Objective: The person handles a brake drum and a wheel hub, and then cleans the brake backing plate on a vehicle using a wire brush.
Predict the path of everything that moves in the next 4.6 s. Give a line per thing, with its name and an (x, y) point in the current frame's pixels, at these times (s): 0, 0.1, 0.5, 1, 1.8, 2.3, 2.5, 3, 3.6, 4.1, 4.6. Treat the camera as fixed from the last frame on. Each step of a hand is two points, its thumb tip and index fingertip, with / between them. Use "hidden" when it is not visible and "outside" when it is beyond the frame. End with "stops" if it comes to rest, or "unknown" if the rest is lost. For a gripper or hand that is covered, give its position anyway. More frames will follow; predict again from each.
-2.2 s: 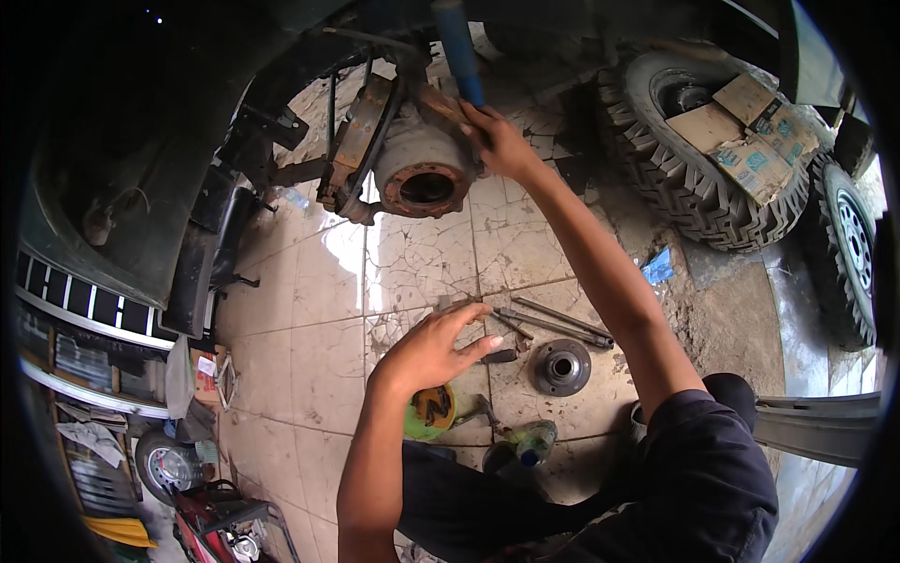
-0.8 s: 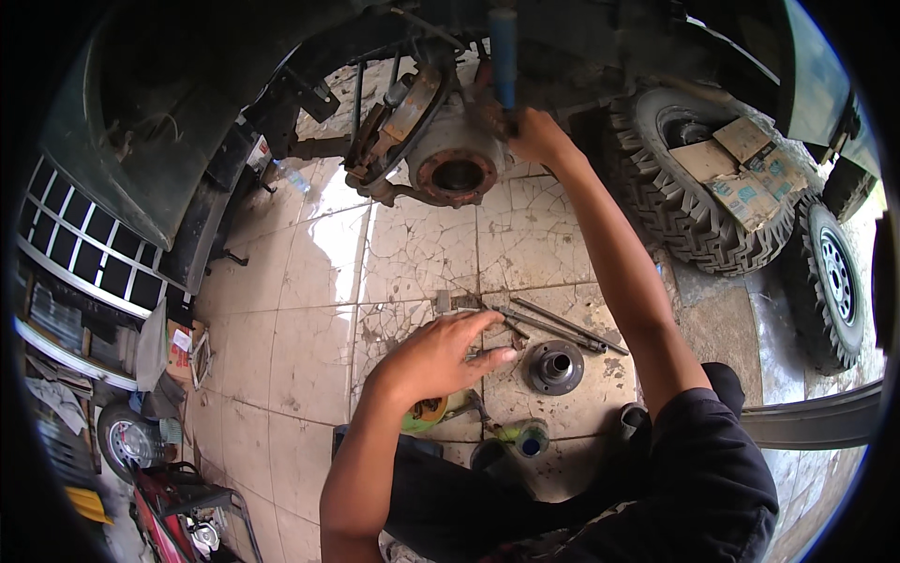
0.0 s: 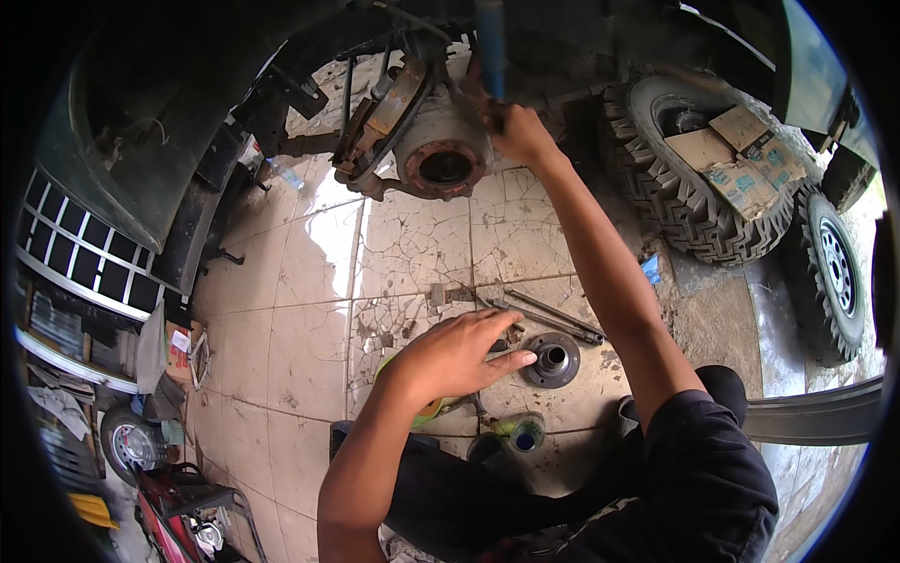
wooden-handled wire brush: (492, 115) (480, 126) (495, 143) (515, 151) (528, 185) (488, 166) (478, 150) (478, 138) (486, 122) (489, 134) (504, 139)
left hand: (529, 364)/(510, 322) (528, 368)/(510, 327) (526, 353)/(504, 312) (383, 162)/(367, 136) (166, 5)/outside (362, 98)/(354, 79) (396, 148)/(362, 115) (413, 151)/(382, 118) (423, 151)/(391, 109) (403, 153)/(384, 112) (405, 152)/(381, 110)
right hand: (490, 127)/(488, 117) (486, 132)/(483, 122) (494, 144)/(495, 133) (505, 151)/(511, 151) (521, 180)/(520, 186) (479, 179)/(507, 159) (466, 169)/(496, 141) (480, 152)/(488, 124) (483, 148)/(492, 116) (493, 156)/(502, 119) (497, 150)/(506, 122)

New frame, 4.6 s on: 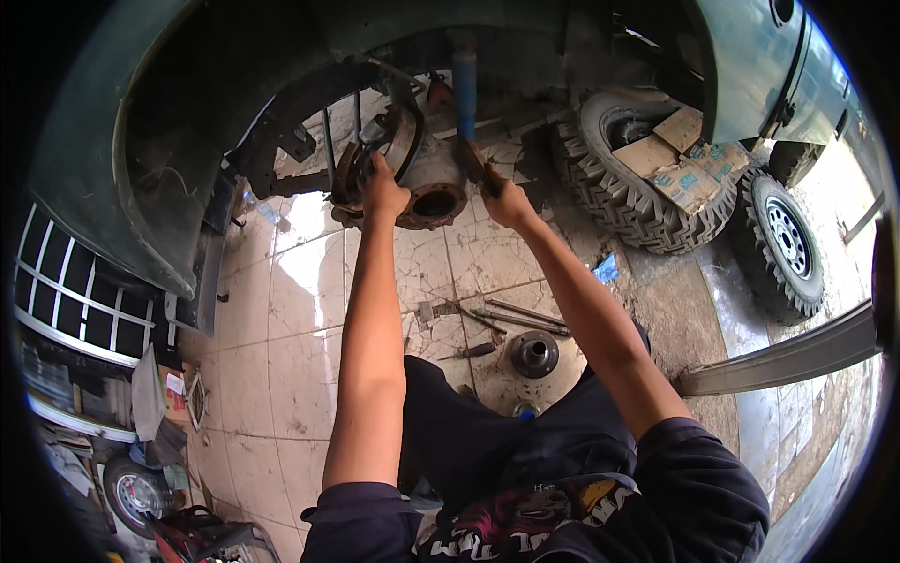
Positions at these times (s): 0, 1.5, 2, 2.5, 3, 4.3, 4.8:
wooden-handled wire brush: (484, 175) (477, 157) (462, 170) (473, 180) (502, 174) (486, 207) (472, 189)
right hand: (479, 185)/(484, 159) (467, 175)/(473, 146) (464, 189)/(472, 157) (472, 197)/(479, 165) (494, 181)/(504, 163) (483, 228)/(496, 205) (463, 213)/(478, 193)

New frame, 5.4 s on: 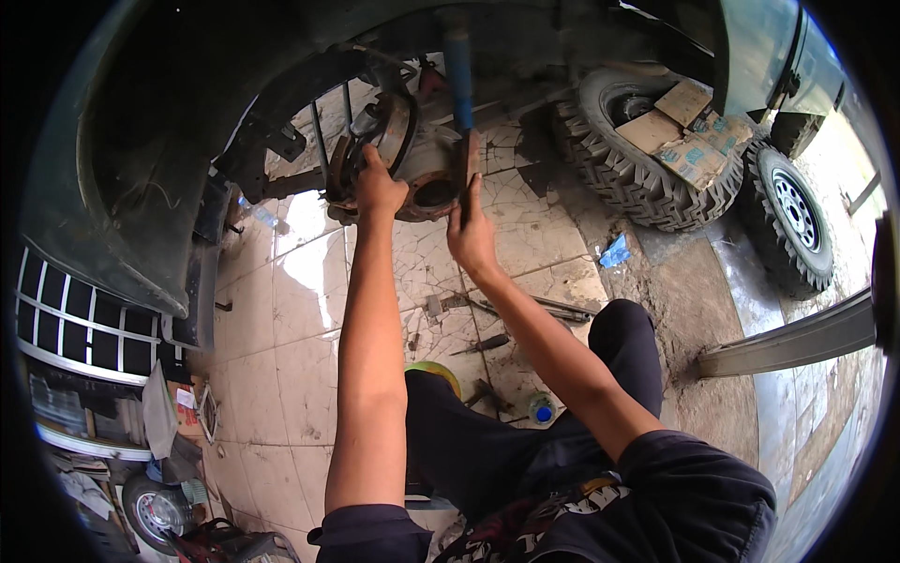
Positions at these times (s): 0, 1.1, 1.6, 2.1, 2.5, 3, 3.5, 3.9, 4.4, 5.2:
wooden-handled wire brush: (465, 183) (497, 188) (488, 174) (466, 164) (459, 172) (478, 182) (478, 168) (489, 183) (480, 172) (476, 152)
left hand: (395, 182)/(364, 145) (396, 178)/(363, 142) (396, 179)/(365, 144) (397, 178)/(368, 143) (399, 179)/(368, 145) (404, 153)/(363, 148) stops
right hand: (453, 209)/(482, 175) (480, 207)/(498, 182) (475, 188)/(494, 161) (459, 190)/(473, 155) (461, 197)/(470, 159) (472, 208)/(485, 171) (467, 187)/(482, 154) (481, 201)/(496, 174) (474, 195)/(486, 166) (474, 170)/(477, 145)

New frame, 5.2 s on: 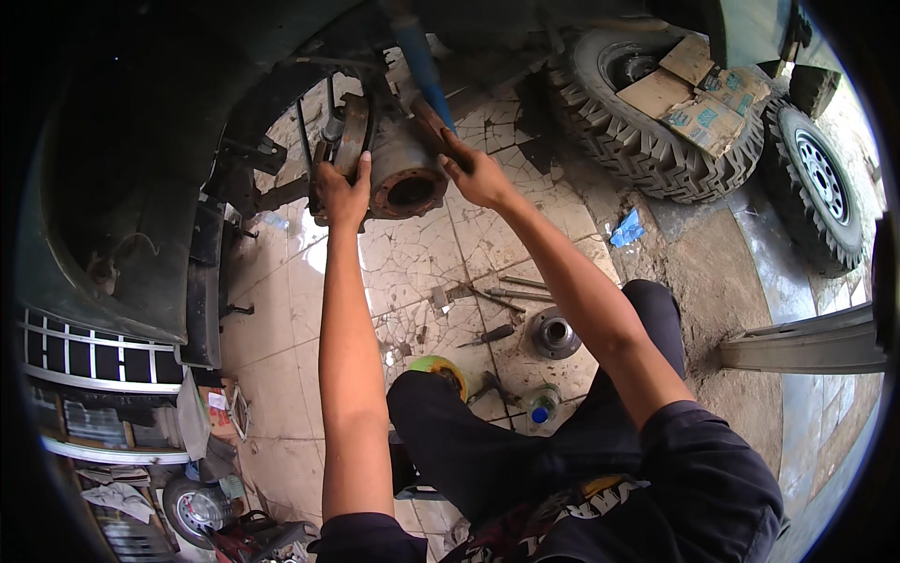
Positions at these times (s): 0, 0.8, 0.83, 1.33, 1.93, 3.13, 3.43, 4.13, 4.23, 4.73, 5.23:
wooden-handled wire brush: (447, 142) (426, 146) (430, 147) (440, 136) (449, 146) (441, 135) (448, 136) (444, 134) (429, 139) (456, 142) (536, 134)
right hand: (446, 163)/(450, 135) (441, 164)/(427, 132) (445, 163)/(430, 132) (442, 154)/(436, 125) (458, 158)/(443, 128) (436, 151)/(431, 121) (446, 152)/(436, 124) (438, 150)/(432, 122) (433, 155)/(428, 125) (455, 154)/(445, 126) (520, 146)/(531, 135)

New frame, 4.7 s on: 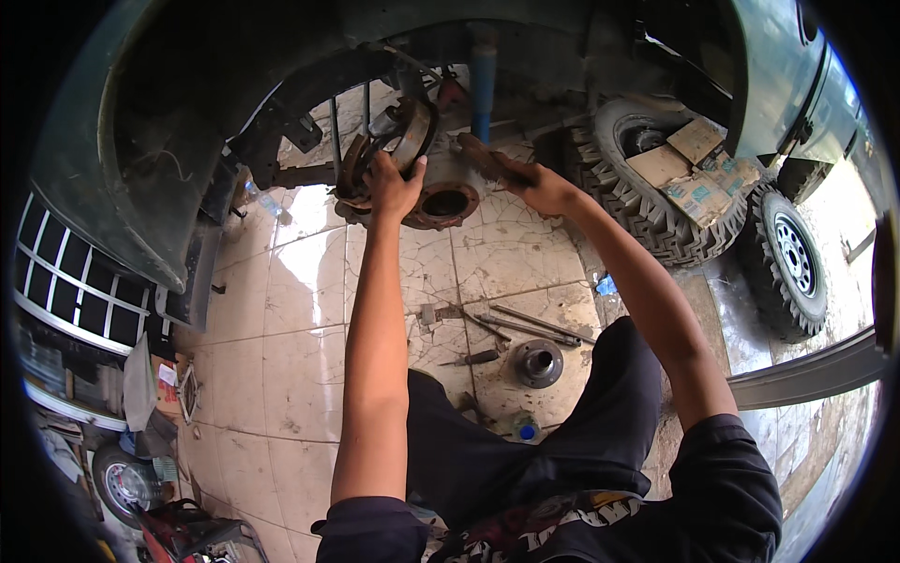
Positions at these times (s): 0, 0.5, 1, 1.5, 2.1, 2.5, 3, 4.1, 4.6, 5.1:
wooden-handled wire brush: (503, 167) (568, 178) (566, 256) (569, 179) (520, 147) (516, 162) (485, 153) (485, 167) (514, 170) (506, 194)
left hand: (426, 159)/(388, 150) (426, 160)/(389, 152) (426, 159)/(390, 155) (432, 157)/(398, 148) (418, 159)/(375, 152) (406, 163)/(366, 158) (405, 170)/(364, 148) (406, 173)/(372, 147) (412, 167)/(378, 144) (412, 167)/(378, 144)
right hand: (501, 177)/(495, 150) (554, 186)/(561, 179) (558, 254)/(559, 258) (559, 179)/(570, 171) (515, 139)/(516, 145) (518, 145)/(513, 154) (483, 149)/(481, 133) (483, 167)/(481, 140) (499, 162)/(494, 140) (496, 166)/(500, 154)

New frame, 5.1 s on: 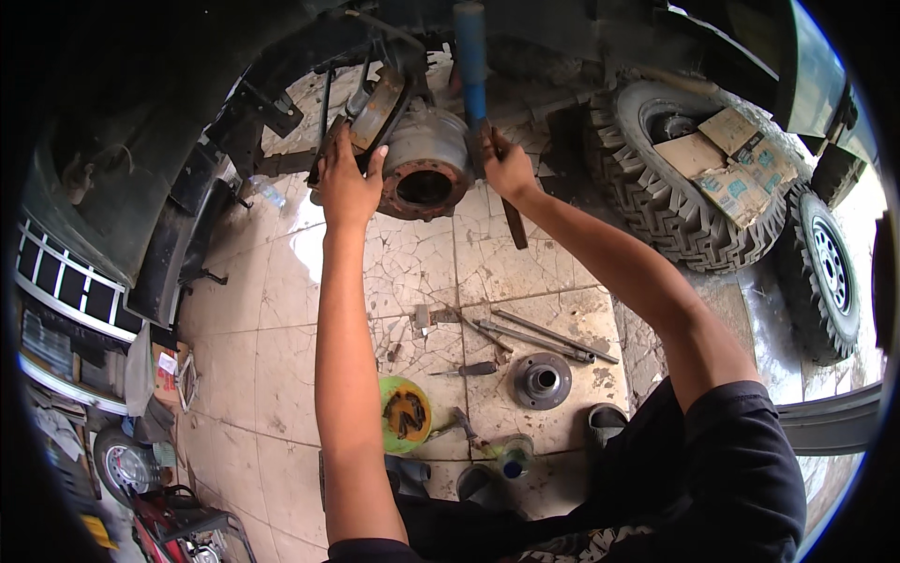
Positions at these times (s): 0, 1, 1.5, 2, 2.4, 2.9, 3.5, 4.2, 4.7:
wooden-handled wire brush: (503, 180) (507, 191) (516, 175) (514, 189) (512, 188) (518, 189) (514, 179) (513, 203) (517, 184)
right hand: (489, 146)/(497, 133) (482, 159)/(475, 150) (481, 151)/(477, 137) (491, 150)/(489, 137) (488, 159)/(484, 150) (488, 155)/(486, 139) (481, 150)/(482, 138) (485, 164)/(480, 150) (490, 156)/(486, 148)

